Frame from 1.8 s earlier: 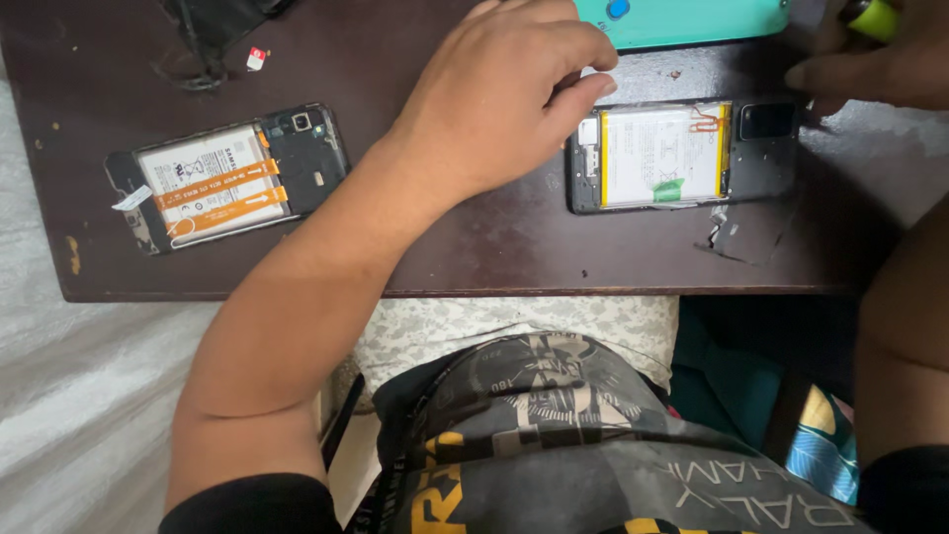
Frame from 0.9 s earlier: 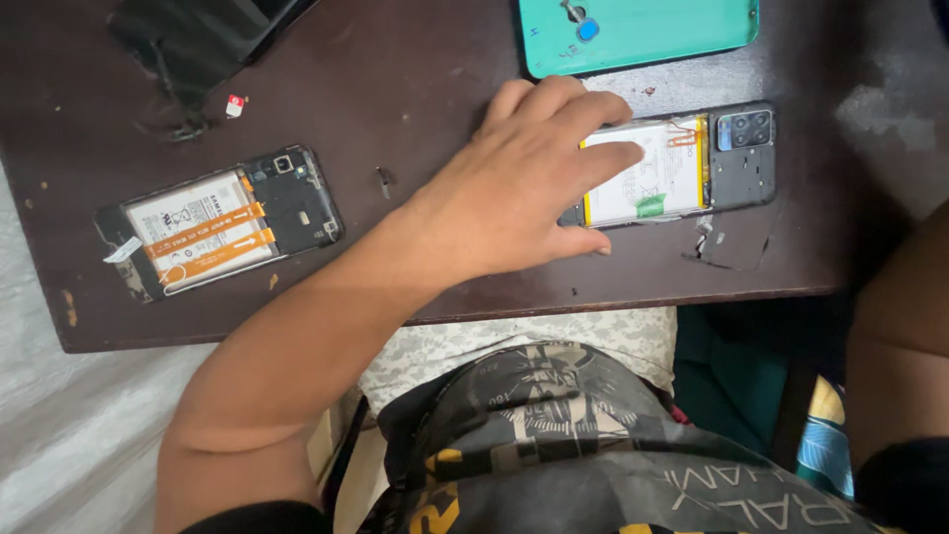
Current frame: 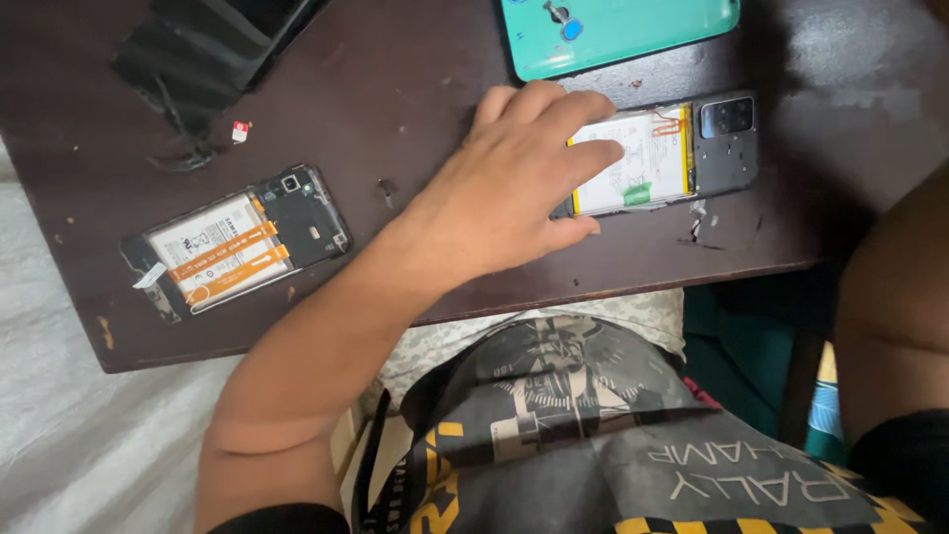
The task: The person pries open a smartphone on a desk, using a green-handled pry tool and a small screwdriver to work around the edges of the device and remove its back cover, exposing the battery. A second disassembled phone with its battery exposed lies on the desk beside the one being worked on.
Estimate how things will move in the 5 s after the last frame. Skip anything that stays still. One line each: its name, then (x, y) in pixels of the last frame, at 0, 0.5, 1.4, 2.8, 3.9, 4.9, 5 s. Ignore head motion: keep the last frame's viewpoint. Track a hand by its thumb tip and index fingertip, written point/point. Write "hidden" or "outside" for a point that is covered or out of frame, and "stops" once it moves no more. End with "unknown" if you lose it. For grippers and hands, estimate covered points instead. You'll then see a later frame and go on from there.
opened phone with yellow-edged battery: (649, 156) (640, 141) (626, 144) (621, 149) (635, 157) (648, 151) (648, 151)
green-handled screwdriver: hidden (898, 252) (688, 265) (761, 246) (733, 233) (660, 283) (657, 283)
long metal screwdriver bit: hidden hidden hidden (634, 211) (609, 213) stops
left hand: (585, 232)/(615, 160) (574, 228)/(604, 149) (600, 199)/(604, 144) (564, 226)/(595, 132) (565, 229)/(606, 126) (578, 223)/(608, 135) (579, 224)/(607, 144)
right hand: (787, 65)/(808, 74) (926, 201)/(881, 206) (657, 252)/(651, 186) (729, 239)/(762, 235) (701, 237)/(740, 220) (633, 300)/(663, 315) (628, 298)/(653, 311)

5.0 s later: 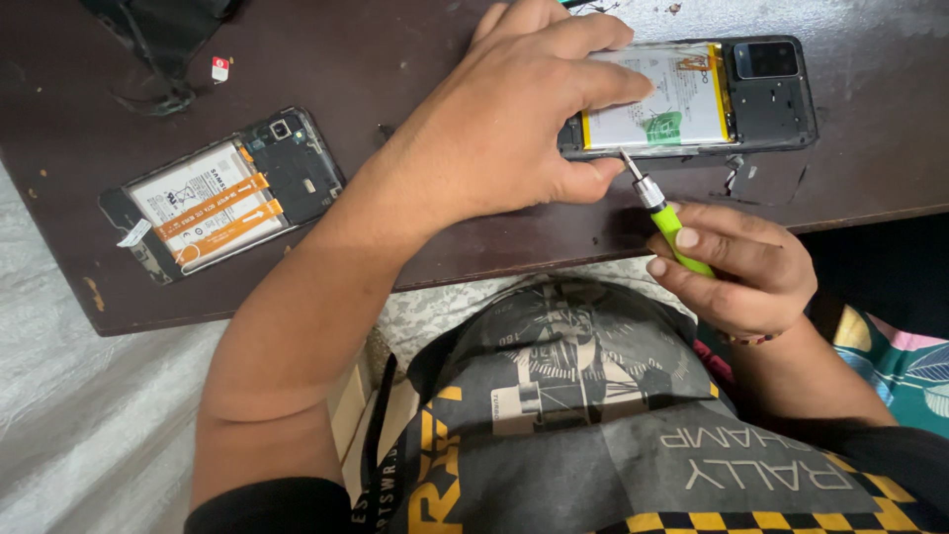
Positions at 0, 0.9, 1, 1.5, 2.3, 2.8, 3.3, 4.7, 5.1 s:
green-handled screwdriver: (679, 237) (751, 176) (747, 179) (747, 178) (734, 219) (706, 240) (694, 236) (737, 228) (704, 231)
long metal screwdriver bit: (630, 165) (617, 160) (617, 159) (619, 155) (621, 165) (634, 143) (630, 136) (642, 130) (643, 130)
left hand: (605, 177)/(638, 92) (583, 186)/(638, 96) (586, 186)/(640, 96) (591, 181)/(644, 94) (591, 178)/(640, 94) (613, 159)/(653, 73) (606, 145)/(652, 59) (620, 141)/(660, 54) (623, 138)/(662, 57)
right hand: (649, 252)/(674, 264) (726, 179)/(755, 165) (727, 188)/(755, 177) (734, 188)/(763, 177) (679, 223)/(701, 201) (651, 221)/(668, 224) (642, 210)/(653, 220) (655, 204)/(704, 205) (647, 196)/(670, 210)

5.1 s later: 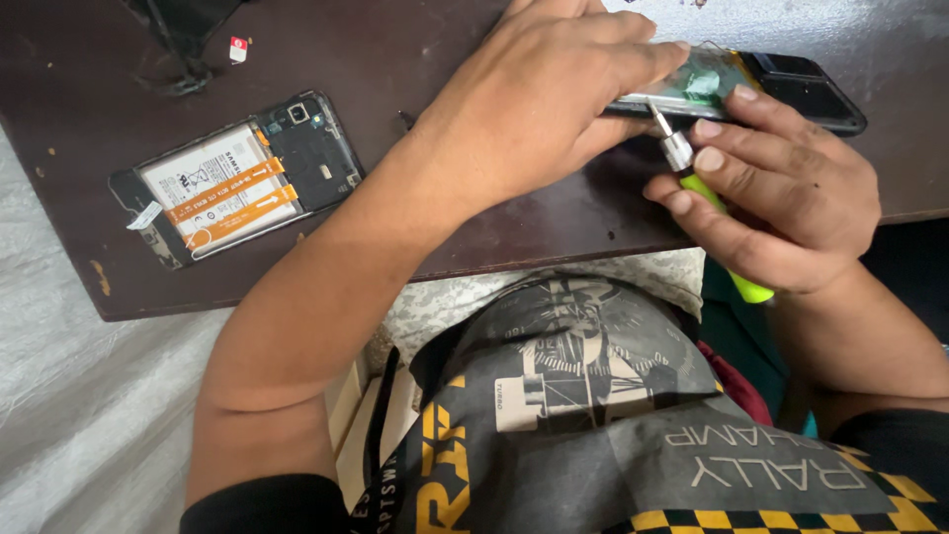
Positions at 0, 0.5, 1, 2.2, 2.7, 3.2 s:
opened phone with yellow-edged battery: (719, 88) (746, 111) (709, 112) (707, 103) (716, 103) (720, 108)
green-handled screwdriver: (715, 220) (838, 199) (857, 213) (787, 187) (799, 192) (813, 196)
long metal screwdriver bit: (660, 120) (780, 64) (881, 73) (817, 68) (830, 71) (844, 70)
left hand: (639, 128)/(681, 50) (658, 170)/(711, 90) (618, 181)/(688, 91) (641, 172)/(690, 87) (631, 162)/(697, 100) (636, 167)/(697, 105)
right hand: (661, 185)/(683, 198) (764, 147)/(796, 163) (808, 151)/(809, 160) (723, 157)/(745, 148) (738, 154)/(764, 147) (750, 156)/(775, 149)

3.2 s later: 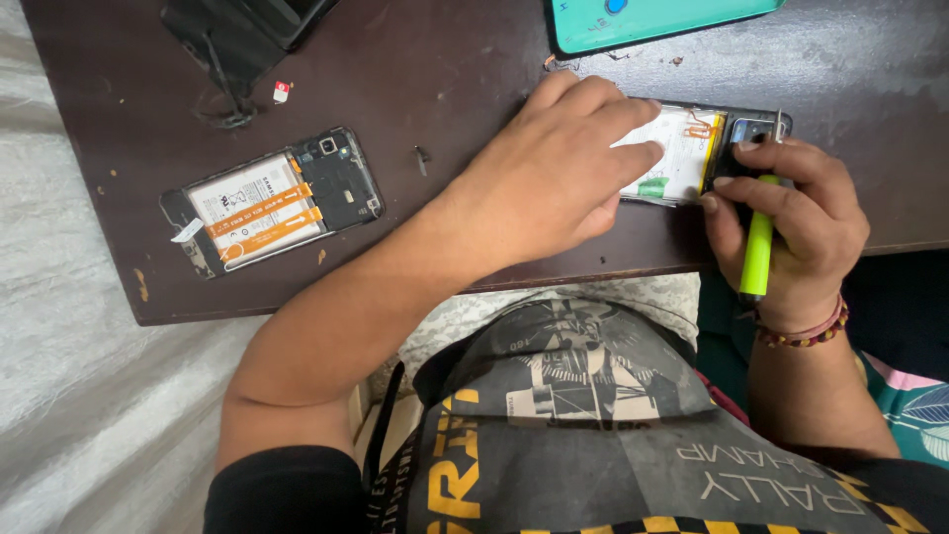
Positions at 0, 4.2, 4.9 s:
green-handled screwdriver: (761, 227) (891, 230) (741, 182)
dark Oppo back cover: hidden (499, 46) (490, 77)
long metal screwdriver bit: (778, 125) hidden (599, 163)
left hand: (610, 199)/(656, 151) (548, 100)/(548, 31) (593, 212)/(564, 166)
right hand: (709, 192)/(727, 187) (803, 198)/(851, 174) (660, 197)/(679, 165)

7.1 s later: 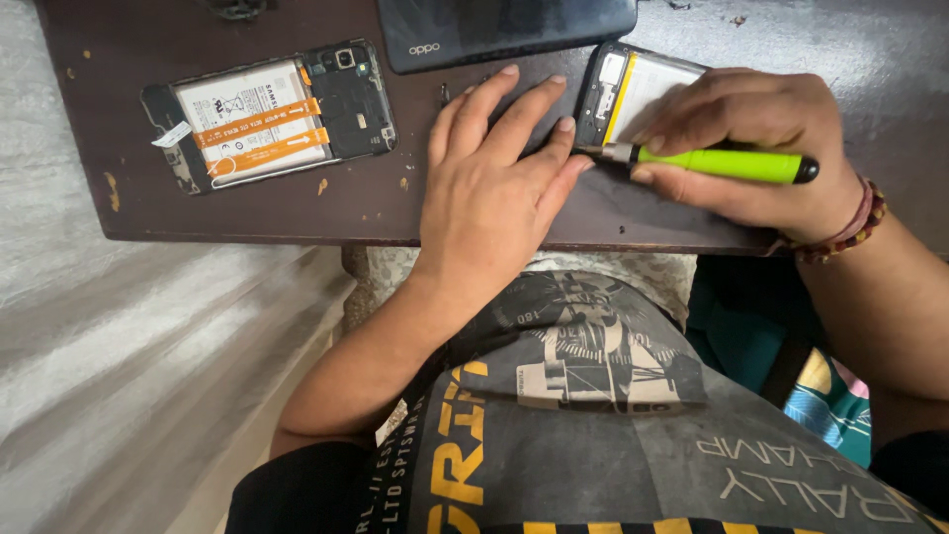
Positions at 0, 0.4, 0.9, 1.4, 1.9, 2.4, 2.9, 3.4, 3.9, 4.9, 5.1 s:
green-handled screwdriver: (715, 162) (713, 158) (720, 115) (716, 114) (714, 123) (713, 135) (719, 126) (709, 204) (591, 248) (604, 261) (604, 219)
long metal screwdriver bit: (589, 148) (591, 135) (614, 65) (611, 65) (608, 79) (600, 97) (604, 95) hidden hidden (806, 214) (792, 209)
left hand: (583, 169)/(566, 129) (583, 168)/(566, 128) (580, 165)/(563, 128) (577, 166)/(562, 130) (577, 166)/(562, 130) (577, 166)/(562, 130) (579, 166)/(561, 130) (605, 193)/(588, 151) (635, 236)/(647, 210) (651, 265)/(648, 253) (634, 226)/(627, 206)
right hand: (649, 181)/(664, 158) (649, 169)/(669, 147) (652, 111)/(686, 102) (650, 110)/(680, 100) (647, 119)/(672, 109) (651, 133)/(675, 120) (655, 128)/(677, 115) (662, 173)/(687, 168) (656, 249)/(679, 226) (875, 205)/(861, 197) (848, 179)/(858, 158)

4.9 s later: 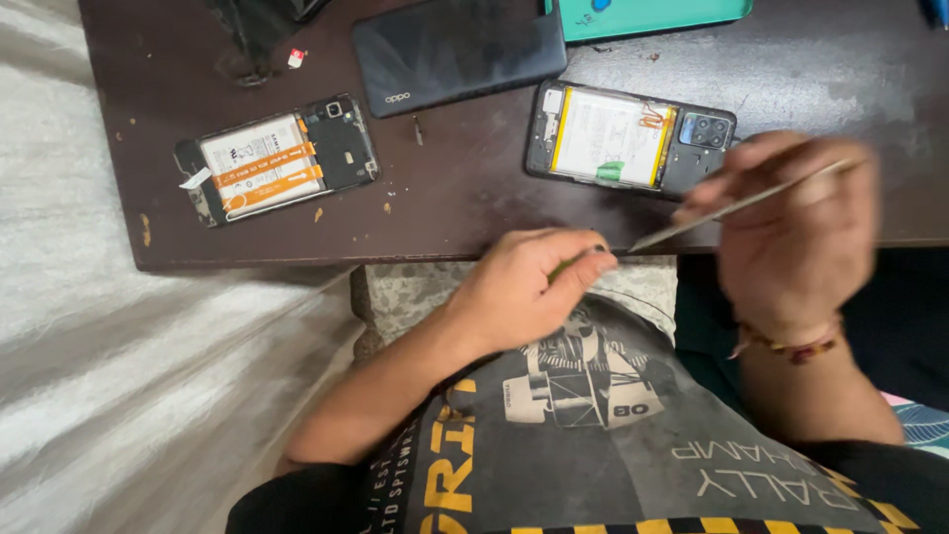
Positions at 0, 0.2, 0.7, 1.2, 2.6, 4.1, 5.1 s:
opened phone with yellow-edged battery: (629, 141) (629, 141) (629, 141) (629, 141) (629, 141) (654, 129) (659, 126)
green-handled screwdriver: (566, 264) (562, 223) (568, 233) (576, 242) (582, 238) (673, 103) (677, 106)
long metal screwdriver bit: (741, 203) (736, 203) (759, 313) (725, 211) hidden (573, 87) (572, 99)
left hand: (609, 263)/(608, 254) (589, 227)/(582, 210) (602, 238)/(589, 220) (610, 253)/(593, 226) (612, 250)/(604, 203) (565, 183)/(568, 156) (568, 183)/(574, 156)
right hand: (801, 189)/(785, 182) (780, 170)/(786, 151) (699, 293)/(683, 257) (662, 229)/(627, 221) (634, 214)/(643, 214) (608, 106)/(633, 85) (616, 116)/(646, 99)

